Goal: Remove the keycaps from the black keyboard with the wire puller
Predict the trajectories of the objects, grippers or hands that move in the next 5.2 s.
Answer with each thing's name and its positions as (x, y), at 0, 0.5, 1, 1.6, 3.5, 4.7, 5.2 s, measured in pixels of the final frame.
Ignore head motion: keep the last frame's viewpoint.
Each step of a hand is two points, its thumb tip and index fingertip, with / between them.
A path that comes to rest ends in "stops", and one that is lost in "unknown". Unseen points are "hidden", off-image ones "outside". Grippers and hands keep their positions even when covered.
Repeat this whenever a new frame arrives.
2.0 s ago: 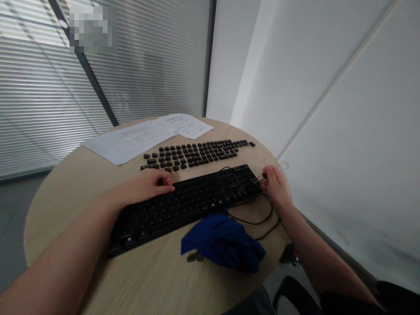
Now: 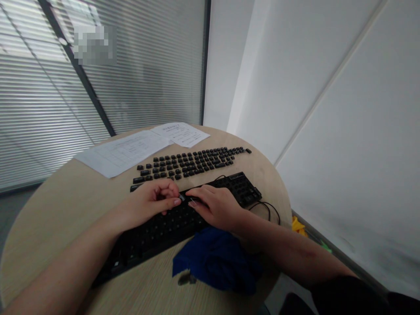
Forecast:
wire keycap puller: (198, 201) (197, 205) hidden hidden (266, 178) stops
small black keycap: (182, 198) (186, 204) (239, 157) (236, 162) stops
left hand: (183, 201)/(174, 201) (185, 207)/(180, 206) (170, 194)/(166, 202) (169, 194)/(169, 197) (168, 204)/(165, 204) (167, 208)/(169, 205) (168, 208)/(168, 205)
right hand: (190, 203)/(185, 197) (184, 212)/(185, 203) (240, 158)/(241, 157) (238, 163)/(236, 162) (261, 176)/(258, 181) (255, 180)/(253, 184) unknown

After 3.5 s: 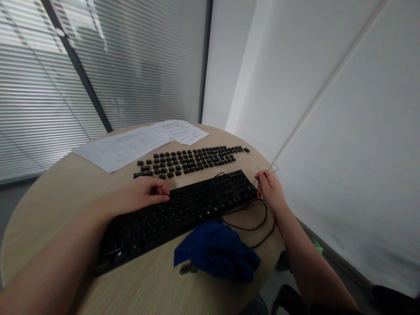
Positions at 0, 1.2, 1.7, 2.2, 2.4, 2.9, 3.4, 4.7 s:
wire keycap puller: (264, 176) (260, 178) (262, 178) (264, 178) (266, 178) (246, 167) (203, 192) (198, 198)
small black keycap: (253, 186) (253, 186) (253, 186) (253, 186) (253, 187) (232, 174) (183, 190) (182, 190)
left hand: (169, 199)/(166, 199) (168, 203)/(169, 200) (169, 203)/(169, 201) (166, 205)/(170, 199) (166, 205)/(171, 199) (171, 204)/(173, 201) (183, 193)/(185, 188) (184, 192)/(173, 190)

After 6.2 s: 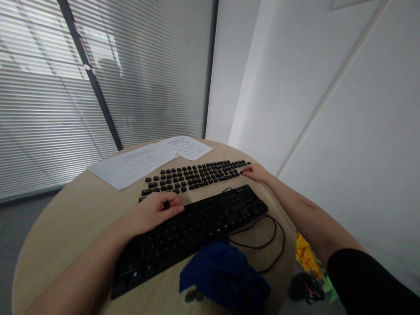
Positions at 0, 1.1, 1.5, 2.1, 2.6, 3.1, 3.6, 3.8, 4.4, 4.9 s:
wire keycap puller: hidden (285, 177) (278, 191) (281, 194) (277, 193) (273, 195) (283, 196) (287, 196) (275, 193) (217, 218)
long black keycap: hidden hidden hidden (264, 204) (264, 204) (264, 204) (264, 204) (271, 198) (253, 198) (197, 208)
left hand: (184, 208)/(174, 214) (182, 206)/(176, 211) (182, 213)/(182, 210) (197, 252)/(213, 224) (195, 251)/(213, 226) (195, 251)/(213, 226) (194, 250)/(212, 227) (194, 250)/(212, 226) (201, 229)/(210, 211) (195, 213)/(199, 204)
right hand: (243, 173)/(242, 172) (288, 162)/(274, 173) (273, 188)/(274, 189) (276, 189)/(275, 196) (272, 188)/(272, 196) (267, 192)/(268, 198) unknown

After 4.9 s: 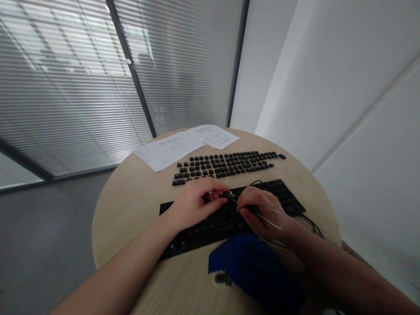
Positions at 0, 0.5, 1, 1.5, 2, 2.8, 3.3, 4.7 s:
wire keycap puller: (251, 207) (265, 192) (244, 199) hidden hidden hidden hidden (171, 227)
long black keycap: (228, 194) (224, 190) (230, 194) (271, 160) (278, 161) (277, 162) (280, 169) (280, 169)
left hand: (225, 199)/(229, 191) (222, 194)/(225, 189) (223, 193)/(226, 190) (214, 187)/(219, 182) (209, 188)/(212, 193) (210, 188)/(214, 192) (201, 179)/(200, 184) (155, 247)/(161, 239)
right hand: (240, 209)/(241, 211) (259, 193)/(256, 199) (233, 201)/(233, 195) (267, 166)/(266, 163) (282, 165)/(281, 166) (277, 164)/(279, 166) (295, 152)/(291, 152) (162, 220)/(171, 225)

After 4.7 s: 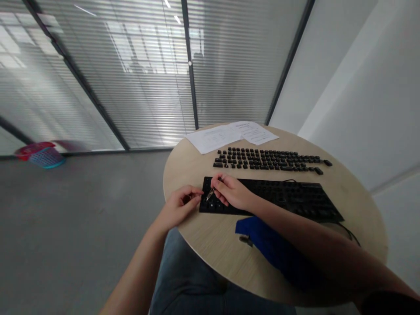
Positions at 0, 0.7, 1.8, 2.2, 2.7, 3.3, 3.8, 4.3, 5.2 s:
wire keycap puller: (213, 188) (216, 192) (211, 201) (212, 200) (216, 196) (215, 195) (219, 191) stops
black keycap: (205, 204) (205, 204) (202, 206) (201, 205) (204, 205) (204, 206) (202, 202) (211, 169) (216, 170)
left hand: (201, 198)/(203, 196) (203, 213)/(206, 202) (202, 210)/(205, 207) (203, 210)/(205, 206) (202, 209)/(206, 207) (203, 208)/(206, 205) (199, 205)/(202, 201) (208, 172)/(210, 167) (211, 174)/(212, 170)
right hand: (209, 181)/(213, 187) (206, 198)/(210, 201) (202, 210)/(204, 209) (203, 209)/(206, 209) (206, 203)/(209, 206) (208, 200)/(210, 202) (211, 192)/(213, 197) stops

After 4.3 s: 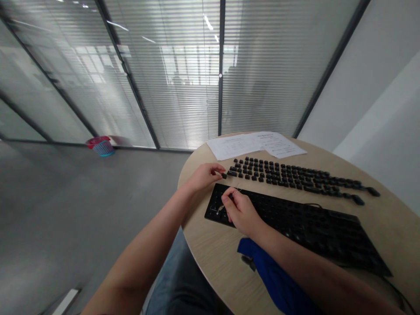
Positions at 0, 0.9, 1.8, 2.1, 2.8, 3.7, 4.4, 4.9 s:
wire keycap puller: (228, 200) (228, 198) (230, 200) (229, 202) (227, 206) (231, 201) (254, 183) (276, 207)
black keycap: (216, 214) (216, 214) (216, 214) (215, 214) (213, 212) (218, 209) (225, 169) (236, 179)
left hand: (220, 179)/(224, 174) (224, 181)/(226, 177) (208, 216)/(221, 206) (217, 221)/(222, 212) (219, 219)/(220, 215) (216, 213)/(218, 207) (227, 176)/(229, 173) (234, 180)/(237, 180)
right hand: (220, 197)/(222, 204) (218, 197)/(220, 205) (223, 199)/(226, 205) (221, 202)/(224, 208) (217, 212)/(219, 217) (222, 202)/(224, 208) (244, 184)/(245, 190) (264, 203)/(263, 208)

